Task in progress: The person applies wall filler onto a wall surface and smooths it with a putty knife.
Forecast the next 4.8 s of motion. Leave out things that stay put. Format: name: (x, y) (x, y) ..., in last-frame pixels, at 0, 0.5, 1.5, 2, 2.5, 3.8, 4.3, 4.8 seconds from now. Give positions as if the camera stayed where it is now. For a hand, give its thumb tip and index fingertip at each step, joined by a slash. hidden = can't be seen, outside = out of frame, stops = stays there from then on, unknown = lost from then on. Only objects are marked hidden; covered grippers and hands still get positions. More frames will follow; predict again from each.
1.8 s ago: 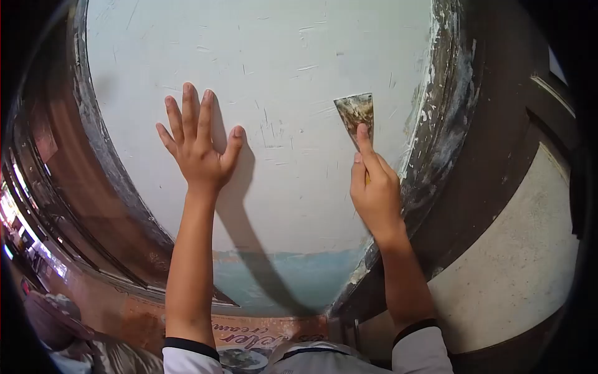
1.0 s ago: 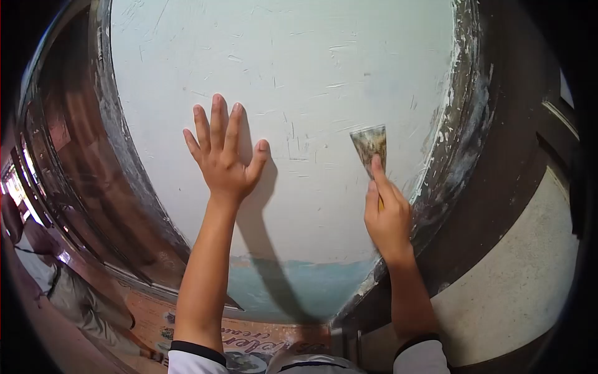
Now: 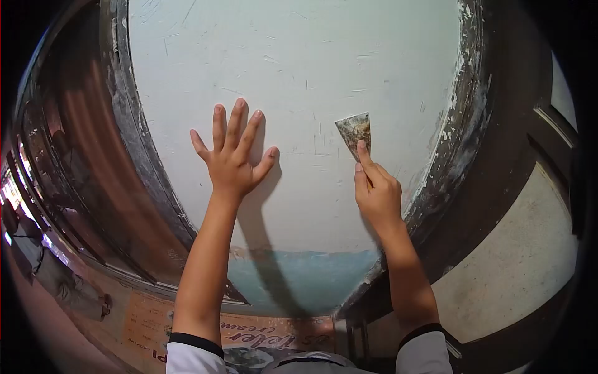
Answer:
metal putty knife with yellow handle: (358, 139) (347, 159) (320, 136) (318, 161) (304, 161) (278, 138) (291, 180) (269, 167)
left hand: (274, 146)/(258, 112) (267, 167)/(248, 129) (274, 188)/(248, 129) (236, 206)/(218, 125) unknown
right hand: (359, 168)/(357, 142) (346, 184)/(347, 159) (321, 168)/(321, 138) (318, 192)/(318, 165) (304, 188)/(302, 162) (280, 173)/(279, 143) (295, 206)/(290, 182) (275, 197)/(269, 173)

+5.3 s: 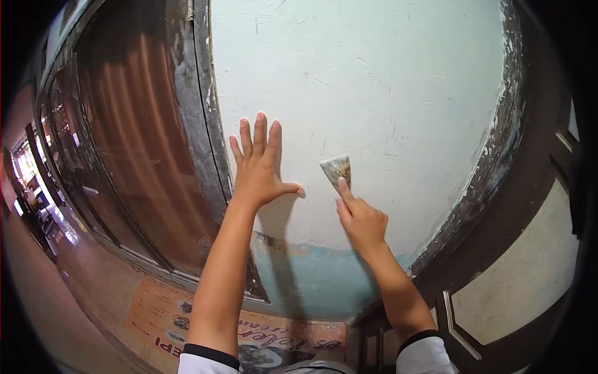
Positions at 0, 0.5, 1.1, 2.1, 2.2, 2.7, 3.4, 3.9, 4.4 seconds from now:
metal putty knife with yellow handle: (339, 177) (330, 163) (298, 166) (295, 180) (297, 181) (291, 189) (296, 174) (299, 182) (308, 177)
left hand: (299, 195)/(275, 121) (304, 196)/(273, 120) (303, 181)/(299, 162) (295, 197)/(284, 187) (300, 201)/(291, 185) (291, 211)/(293, 200) (297, 201)/(298, 178) (299, 207)/(301, 183) (307, 204)/(311, 181)
right hand: (339, 200)/(338, 177) (331, 190)/(331, 166) (300, 210)/(302, 169) (367, 121)/(355, 97) stops

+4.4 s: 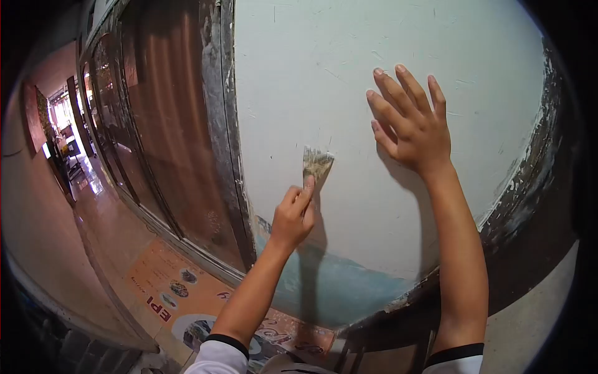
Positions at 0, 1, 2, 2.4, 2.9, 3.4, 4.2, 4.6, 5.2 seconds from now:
metal putty knife with yellow handle: (313, 172) (325, 159) (293, 153) (277, 167) (273, 180) (273, 177) (259, 154) (257, 145) (252, 126)
left hand: (308, 199)/(315, 176) (315, 194)/(322, 168) (290, 184)/(292, 158) (269, 194)/(275, 172) (267, 203)/(271, 183) (266, 202)/(272, 181) (257, 177)/(257, 155) (254, 170)/(254, 147) (245, 157)/(246, 131)
right hand: (380, 121)/(373, 96) (383, 120)/(378, 99) (382, 119)/(376, 90) (383, 113)/(374, 75) (370, 62)/(369, 28) (372, 64)/(369, 30) (367, 80)/(361, 49) stops

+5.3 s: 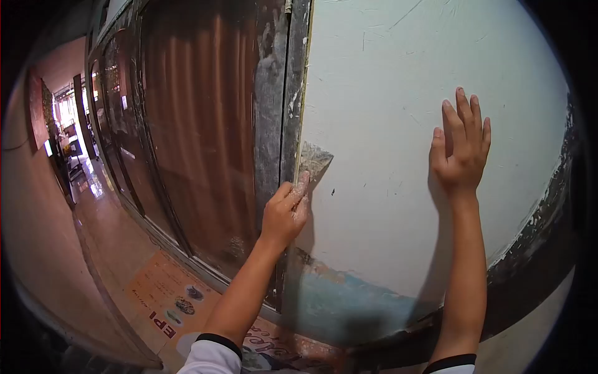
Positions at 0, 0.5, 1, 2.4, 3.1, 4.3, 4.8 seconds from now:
metal putty knife with yellow handle: (310, 166) (306, 179) (307, 161) (315, 127) (314, 164) (322, 136) (322, 164)
left hand: (301, 198)/(307, 174) (296, 205)/(303, 182) (299, 193)/(305, 169) (305, 162)/(311, 137) (307, 193)/(312, 168) (312, 174)/(318, 148) (311, 193)/(317, 172)

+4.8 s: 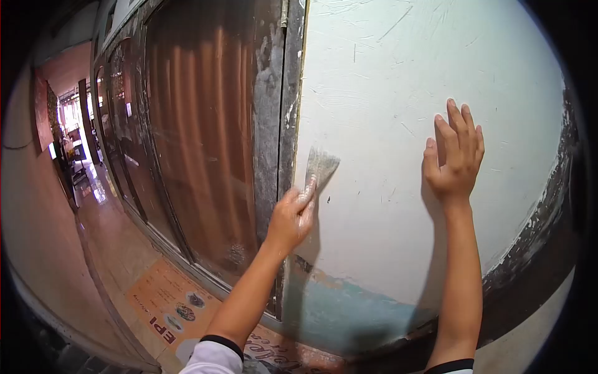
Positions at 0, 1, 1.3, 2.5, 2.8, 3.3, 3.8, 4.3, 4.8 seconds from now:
metal putty knife with yellow handle: (318, 172) (314, 179) (320, 122) (308, 96) (307, 107) (311, 91) (316, 79) (322, 80) (336, 62)
left hand: (307, 200)/(313, 180) (308, 204)/(313, 180) (311, 159)/(317, 133) (302, 128)/(304, 103) (301, 138)/(303, 115) (302, 125)/(304, 102) (310, 108)/(311, 83) (314, 118)/(316, 90) (330, 101)/(332, 68)

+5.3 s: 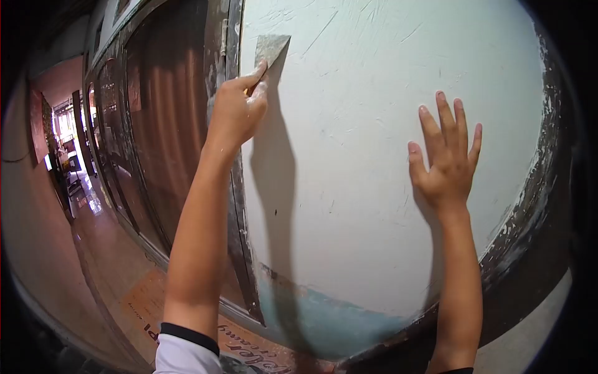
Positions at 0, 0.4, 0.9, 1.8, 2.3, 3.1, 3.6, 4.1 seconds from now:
metal putty knife with yellow handle: (267, 56) (268, 50) (270, 50) (287, 81) (299, 105) (311, 90) (320, 136) (324, 142)
left hand: (260, 76)/(261, 57) (264, 71)/(264, 54) (267, 73)/(264, 57) (284, 110)/(285, 88) (293, 143)/(297, 111) (307, 125)/(310, 95) (313, 178)/(317, 146) (313, 187)/(319, 152)

